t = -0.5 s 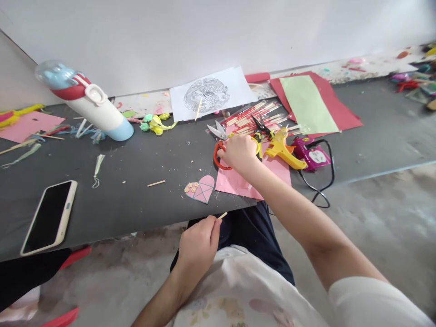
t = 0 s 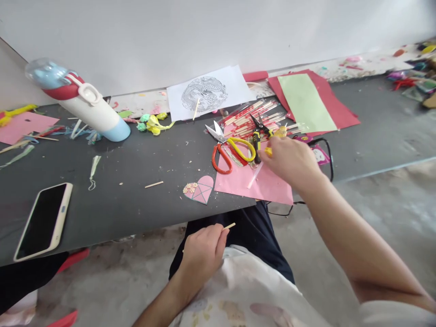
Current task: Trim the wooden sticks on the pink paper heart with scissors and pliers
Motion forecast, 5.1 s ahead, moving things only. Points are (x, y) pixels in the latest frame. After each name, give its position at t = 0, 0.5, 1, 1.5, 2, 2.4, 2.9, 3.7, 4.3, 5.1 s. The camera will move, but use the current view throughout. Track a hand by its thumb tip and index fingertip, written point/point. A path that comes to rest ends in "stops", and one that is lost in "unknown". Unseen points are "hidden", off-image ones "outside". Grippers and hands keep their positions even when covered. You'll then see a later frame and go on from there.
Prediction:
long wooden stick: (228, 227) (234, 232) (234, 232) (234, 233) (229, 233) (228, 231) (225, 221) (214, 205) (219, 224) (208, 200)
yellow hot glue gun: (277, 141) (279, 146) (289, 161) (282, 161) stops
black and yellow pliers: (260, 133) (260, 133) (260, 133) (260, 133) (259, 131) (259, 129) (258, 97) (232, 168) (237, 180) (250, 210)
left hand: (223, 231)/(220, 241) (229, 236)/(226, 245) (230, 236)/(226, 245) (229, 238)/(225, 246) (224, 237)/(221, 247) (223, 235)/(221, 244) (219, 226)/(219, 234) (221, 203)/(220, 207) (226, 216)/(228, 218) (205, 211)/(212, 203)
right hand: (261, 150)/(271, 150) (281, 159)/(292, 153) (299, 176)/(302, 172) (282, 154)/(285, 155) unknown

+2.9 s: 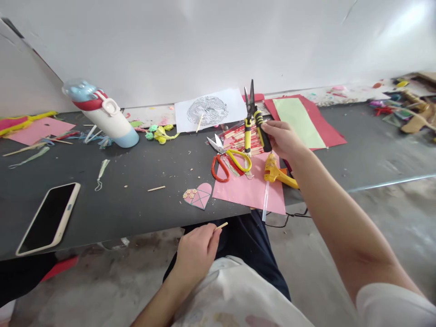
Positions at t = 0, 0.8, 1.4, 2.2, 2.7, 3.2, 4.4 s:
long wooden stick: (221, 226) (212, 209) (215, 228) (206, 204) (207, 208) (208, 210) (212, 207)
black and yellow pliers: (253, 116) (230, 177) (234, 189) (245, 217) (240, 226) (240, 225) (242, 229)
left hand: (216, 230)/(215, 238) (218, 207)/(217, 212) (223, 220)/(224, 223) (203, 213)/(210, 207) (206, 216)/(213, 220) (209, 217)/(214, 222) (206, 218)/(210, 210)
right hand: (258, 125)/(259, 130) (246, 189)/(241, 193) (249, 202)/(235, 205) (250, 244)/(257, 247) (248, 253)/(256, 257) (248, 255)/(256, 257) (254, 255)/(260, 269)

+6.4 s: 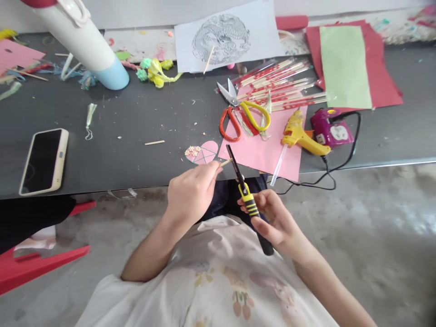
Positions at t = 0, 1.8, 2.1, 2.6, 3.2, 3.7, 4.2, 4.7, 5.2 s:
long wooden stick: (223, 163) (202, 141) (200, 144) (199, 145) (204, 141) (206, 143) (200, 150) (199, 152) (205, 158)
black and yellow pliers: (246, 194) (236, 177) (234, 176) (233, 178) (239, 176) (240, 177) stops
left hand: (217, 172)/(219, 166) (250, 222)/(239, 211) (247, 221)/(239, 208) (246, 222)/(237, 209) (251, 223)/(240, 204) (251, 220)/(239, 222) (256, 220)/(242, 223) (253, 220)/(240, 224) (260, 222)/(243, 228)
right hand: (252, 216)/(260, 209) (232, 194)/(226, 183) (229, 193)/(224, 183) (228, 195)/(223, 185) (231, 195)/(230, 180) (233, 194)/(236, 179) (234, 189)/(233, 194) (231, 192)/(231, 193) (233, 196)/(230, 186)

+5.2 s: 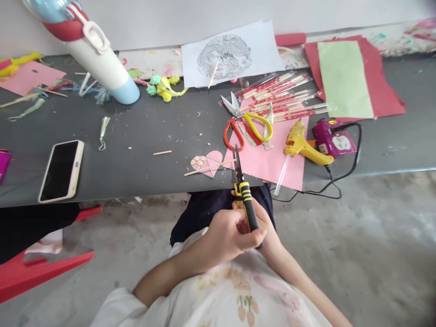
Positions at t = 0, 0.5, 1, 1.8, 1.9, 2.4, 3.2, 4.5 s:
long wooden stick: (211, 167) (223, 161) (223, 158) (229, 164) (229, 164) (231, 165) (231, 166) (211, 153)
black and yellow pliers: (243, 189) (245, 190) (244, 189) (250, 194) (250, 194) (252, 195) (252, 195) (245, 188)
left hand: (265, 232)/(248, 237) (222, 170)/(224, 166) (221, 160)/(218, 161) (223, 170)/(225, 168) (224, 171)/(225, 168) (224, 171)/(225, 170) (224, 171)/(225, 169) (263, 239)/(239, 189)
right hand: (237, 204)/(234, 195) (256, 195)/(237, 197) (254, 210)/(237, 195) (268, 225)/(240, 201) (268, 224)/(241, 201) (271, 226)/(242, 201) (271, 226)/(243, 198) (247, 213)/(236, 191)

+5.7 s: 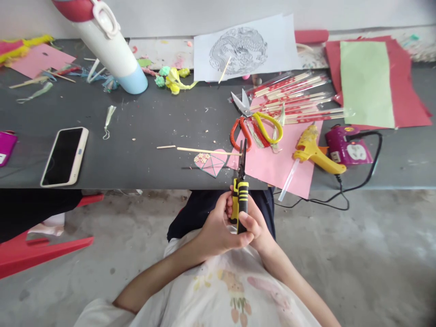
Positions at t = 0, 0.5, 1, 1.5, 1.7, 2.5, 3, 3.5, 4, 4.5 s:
long wooden stick: (209, 152) (208, 165) (231, 170) (231, 169) (230, 169) (205, 169) (222, 146) (216, 150) (208, 153) (208, 165)
black and yellow pliers: (240, 187) (248, 196) (248, 204) (248, 205) (247, 204) (247, 197) (257, 188) (248, 185) (241, 185) (247, 194)
left hand: (256, 235)/(238, 193) (219, 194)/(225, 185) (223, 176)/(227, 172) (221, 175)/(226, 171) (219, 176)/(224, 172) (235, 188)/(235, 179) (270, 252)/(245, 185) (265, 244)/(240, 191) (259, 241)/(238, 194) (221, 204)/(223, 195)
right hand: (239, 211)/(232, 195) (250, 222)/(238, 198) (269, 234)/(238, 205) (254, 216)/(236, 205) (260, 214)/(236, 209) (252, 222)/(240, 210) (254, 212)/(245, 195) (246, 208)/(239, 199) (239, 206)/(232, 192) (245, 216)/(239, 193)

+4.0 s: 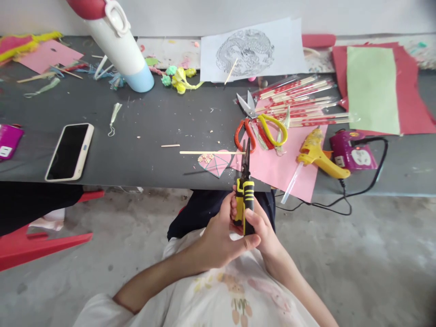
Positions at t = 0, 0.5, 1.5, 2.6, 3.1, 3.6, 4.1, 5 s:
long wooden stick: (213, 153) (212, 165) (230, 170) (227, 170) (208, 167) (220, 149) (219, 153) (214, 163)
black and yellow pliers: (245, 186) (250, 195) (248, 204) (247, 204) (249, 198) (254, 191) (253, 196) (249, 198)
left hand: (262, 243)/(241, 195) (225, 204)/(227, 195) (215, 175)/(219, 179) (220, 175)/(217, 178) (226, 191)/(233, 183) (270, 263)/(249, 193) (267, 259)/(248, 197) (245, 232)/(240, 211)
right hand: (243, 207)/(235, 193) (248, 217)/(242, 194) (262, 240)/(239, 204) (260, 238)/(238, 206) (255, 222)/(241, 205) (251, 215)/(243, 197) (250, 219)/(239, 207) (247, 219)/(240, 201)

